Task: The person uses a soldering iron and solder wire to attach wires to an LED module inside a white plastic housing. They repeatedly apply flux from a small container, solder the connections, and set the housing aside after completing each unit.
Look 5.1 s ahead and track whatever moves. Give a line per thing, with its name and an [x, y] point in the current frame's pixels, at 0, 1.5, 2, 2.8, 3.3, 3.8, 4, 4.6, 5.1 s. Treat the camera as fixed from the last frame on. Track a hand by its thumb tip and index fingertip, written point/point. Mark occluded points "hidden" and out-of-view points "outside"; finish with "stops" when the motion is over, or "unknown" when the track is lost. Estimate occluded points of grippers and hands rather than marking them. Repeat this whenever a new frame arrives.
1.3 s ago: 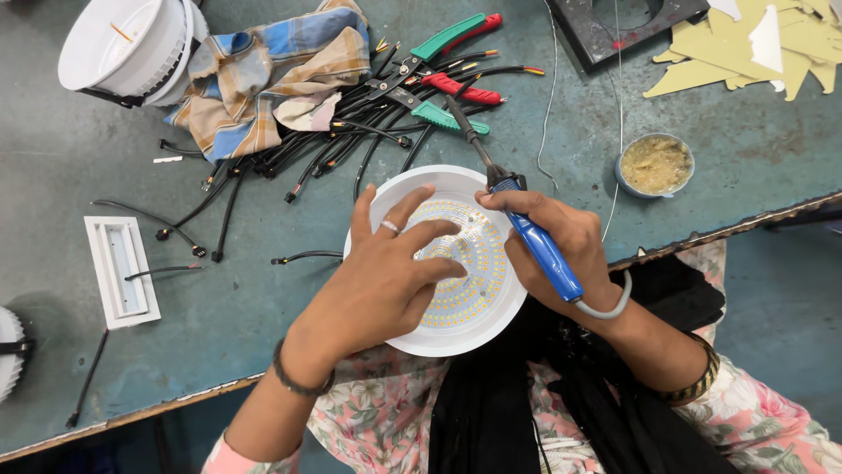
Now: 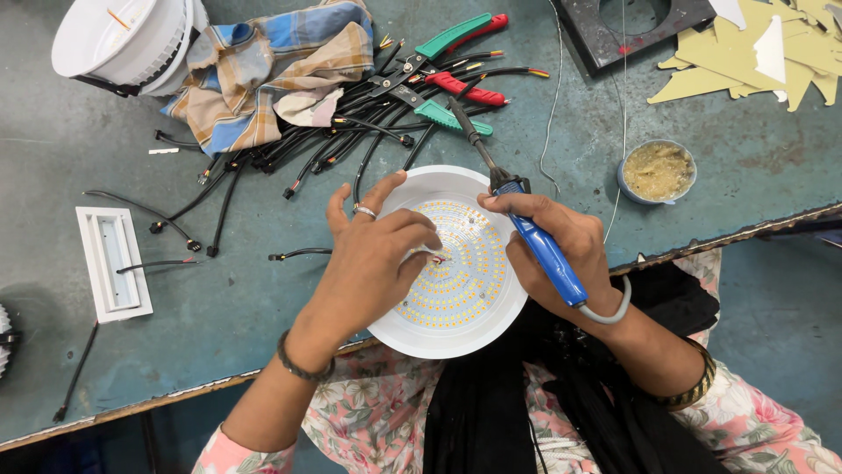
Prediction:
white round LED lamp housing: [439, 262] [266, 280] [317, 272] [316, 278] [353, 291] [367, 299] [365, 303] [306, 292] [294, 265]
blue-handled soldering iron: [520, 211] [261, 256] [316, 243] [392, 239] [559, 218] [575, 221] [575, 232] [324, 263] [317, 225]
small blue flux container: [657, 172] [657, 172] [657, 172] [657, 172] [657, 172] [611, 160] [607, 163] [473, 235] [455, 235]
left hand: [425, 260]/[432, 258] [261, 275]/[270, 262] [308, 265]/[319, 250] [308, 274]/[313, 274] [352, 296]/[352, 296] [361, 303]/[363, 304] [357, 307]/[358, 307] [295, 292]/[297, 286] [285, 266]/[289, 258]
right hand: [519, 231]/[499, 200] [292, 292]/[239, 264] [341, 280]/[297, 259] [389, 276]/[372, 247] [503, 252]/[540, 227] [519, 261]/[557, 228] [516, 262]/[554, 241] [336, 323]/[299, 280] [330, 282]/[296, 244]

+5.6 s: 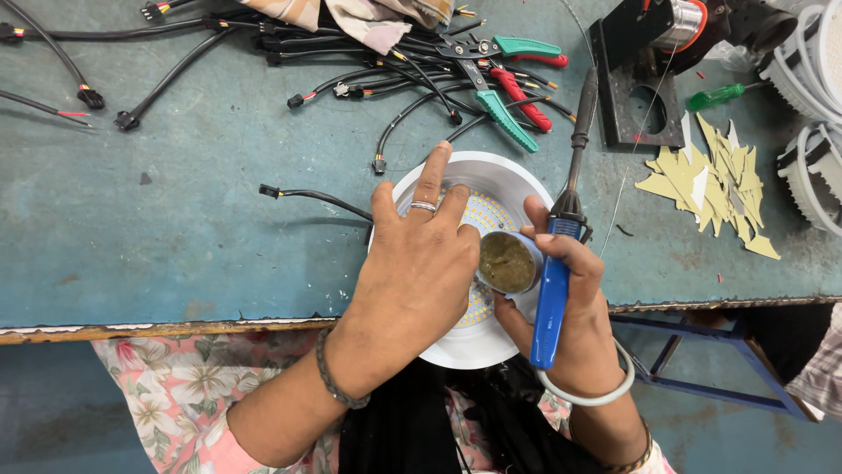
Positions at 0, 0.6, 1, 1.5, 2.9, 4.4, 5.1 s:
white round LED lamp housing: [466, 259] [471, 263] [489, 263] [572, 259] [568, 247] [540, 252] [541, 258]
blue-handled soldering iron: [564, 226] [569, 228] [712, 250] outside [787, 313] [776, 287] [723, 317]
small blue flux container: [508, 262] [507, 261] [597, 246] [695, 258] [681, 247] stops
left hand: [456, 255]/[452, 242] [460, 261]/[456, 248] [481, 258]/[474, 252] [569, 260]/[561, 257] [573, 247]/[566, 241] [547, 247]/[539, 235] [534, 255]/[525, 251]
right hand: [494, 296]/[544, 246] [504, 297]/[548, 244] [587, 274]/[693, 253] [717, 273]/[834, 273] [784, 297]/[773, 289] [804, 281]/[784, 279] [738, 310]/[731, 310]

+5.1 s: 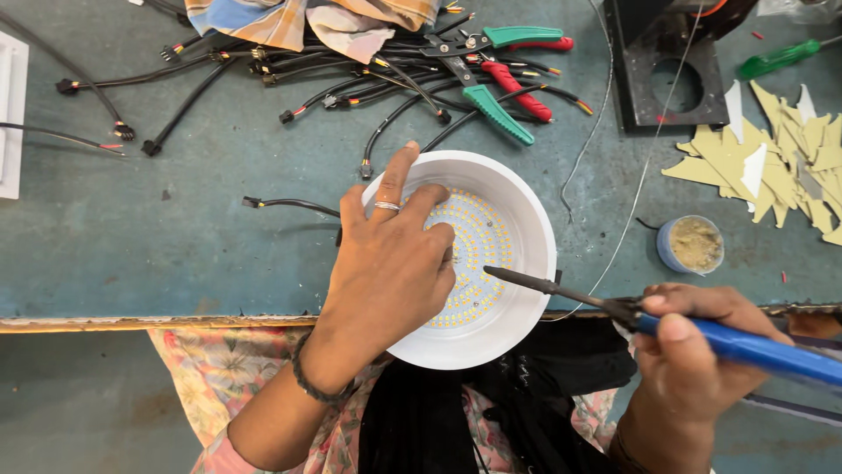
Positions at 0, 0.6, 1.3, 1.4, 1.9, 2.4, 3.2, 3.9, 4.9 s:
white round LED lamp housing: [450, 259] [440, 257] [435, 258] [436, 257] [436, 258] [439, 257] [463, 259] [468, 268] [481, 262]
blue-handled soldering iron: [664, 324] [608, 318] [601, 316] [602, 318] [604, 318] [625, 317] [611, 274] [590, 264] [599, 254]
left hand: [441, 257]/[433, 252] [424, 256]/[419, 249] [421, 258]/[416, 252] [421, 259]/[416, 253] [422, 256]/[417, 251] [430, 260]/[422, 250] [454, 256]/[461, 236] [427, 275]/[440, 258] [464, 279]/[462, 270]
right hand: [677, 316]/[677, 316] [572, 305]/[618, 296] [563, 299]/[612, 298] [559, 295]/[592, 311] [564, 296]/[589, 306] [590, 295]/[637, 298] [607, 314]/[616, 266] [567, 300]/[580, 260] [577, 295]/[589, 253]

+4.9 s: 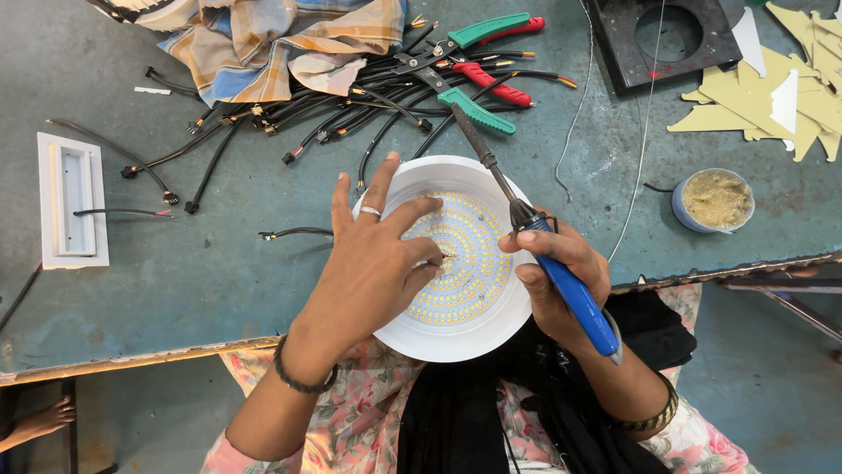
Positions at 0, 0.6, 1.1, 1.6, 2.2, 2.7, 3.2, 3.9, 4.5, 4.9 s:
white round LED lamp housing: [447, 258] [431, 258] [422, 260] [440, 256] [448, 264] [444, 273] [442, 278] [383, 267] [377, 270] [380, 273]
blue-handled soldering iron: [537, 234] [519, 235] [646, 245] [667, 258] [718, 278] [799, 222] [806, 199] [454, 225] [447, 229] [452, 235]
small blue flux container: [713, 201] [713, 201] [713, 201] [713, 201] [713, 201] [713, 201] [704, 201] [477, 268] [459, 271] [450, 278]
left hand: [434, 275]/[431, 268] [429, 267]/[426, 260] [417, 276]/[414, 272] [438, 277]/[439, 263] [444, 282]/[441, 273] [459, 267]/[447, 258] [428, 286]/[432, 276] [364, 264]/[370, 262] [362, 268]/[367, 261] [363, 273]/[369, 266]
right hand: [521, 275]/[530, 235] [503, 274]/[512, 233] [623, 299]/[657, 254] [646, 312]/[666, 272] [694, 329]/[721, 287] [725, 239]/[781, 212] [661, 229]/[775, 202] [428, 304]/[423, 247] [420, 309]/[417, 248] [422, 315]/[424, 253]

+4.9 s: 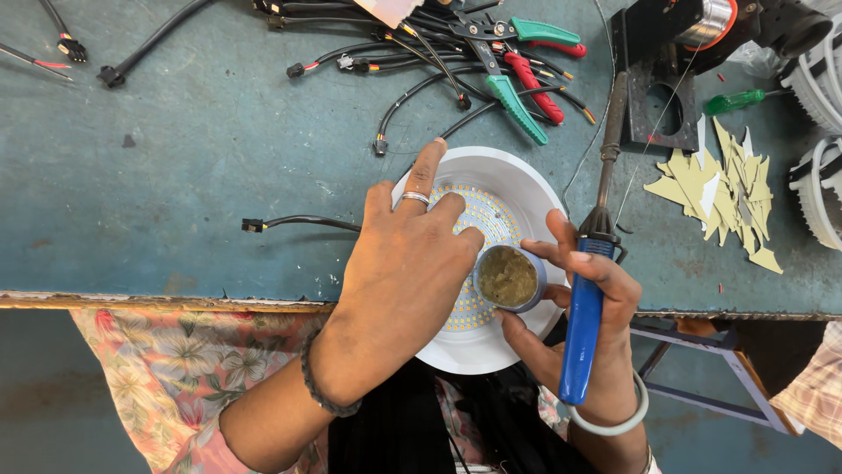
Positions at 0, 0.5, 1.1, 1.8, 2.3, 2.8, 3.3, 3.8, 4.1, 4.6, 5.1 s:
white round LED lamp housing: [471, 259] [474, 262] [494, 270] [516, 261] [509, 250] [506, 249] [492, 255] [478, 250] stops
blue-handled soldering iron: [595, 244] [600, 247] [758, 282] [812, 289] [799, 278] [797, 311] [766, 314] [731, 294] [724, 285] [760, 278] [767, 307]
small blue flux container: [509, 278] [510, 281] [617, 268] [685, 262] [656, 249] stops
left hand: [451, 254]/[454, 247] [454, 254]/[458, 247] [483, 263]/[469, 260] [506, 262]/[500, 258] [503, 240]/[497, 233] [499, 231]/[490, 227] [489, 242]/[488, 235] [484, 232]/[485, 222] [484, 228]/[482, 219] [474, 230]/[472, 220] [457, 237]/[454, 227]
right hand: [497, 314]/[577, 257] [503, 318]/[582, 260] [604, 310]/[736, 294] [681, 285]/[789, 293] [679, 269]/[788, 277] [754, 319]/[797, 318] [795, 312]/[774, 306] [730, 277]/[721, 274] [720, 268]/[712, 265] [814, 276]/[778, 272] [833, 310]/[792, 304]

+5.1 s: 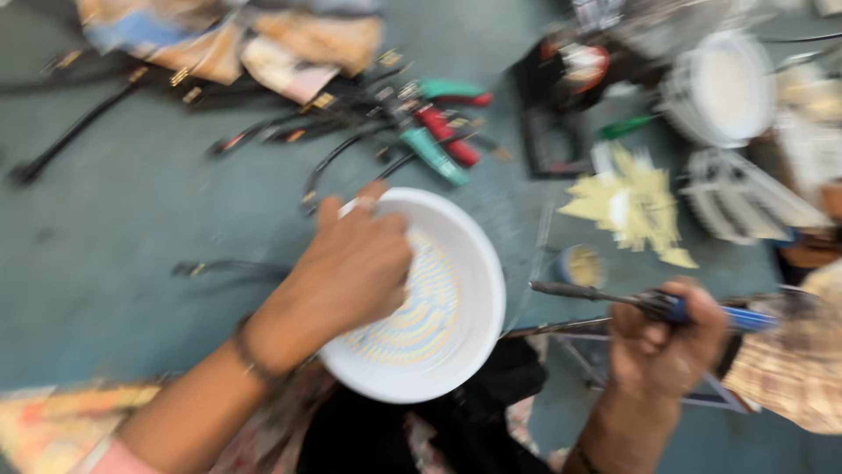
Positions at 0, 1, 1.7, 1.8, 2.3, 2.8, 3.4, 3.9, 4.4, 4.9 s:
white round LED lamp housing: [408, 295] [408, 286] [407, 286] [406, 287] [403, 284] [402, 284] [405, 282] [433, 276] outside outside
blue-handled soldering iron: [658, 305] [560, 311] [565, 304] [565, 300] [554, 284] [559, 286] [573, 295] [603, 264] [574, 261] [548, 258]
left hand: [389, 283]/[385, 274] [383, 265]/[384, 262] [382, 267]/[381, 264] [383, 267]/[382, 264] [382, 261]/[381, 263] [383, 262]/[382, 264] [389, 264]/[383, 268] [404, 230]/[395, 188] outside unknown
right hand: [703, 300]/[674, 300] [549, 297]/[544, 300] [558, 288]/[553, 297] [557, 283]/[547, 292] [552, 269]/[542, 276] [553, 269]/[547, 279] [594, 283]/[587, 286] [633, 309]/[626, 310] unknown

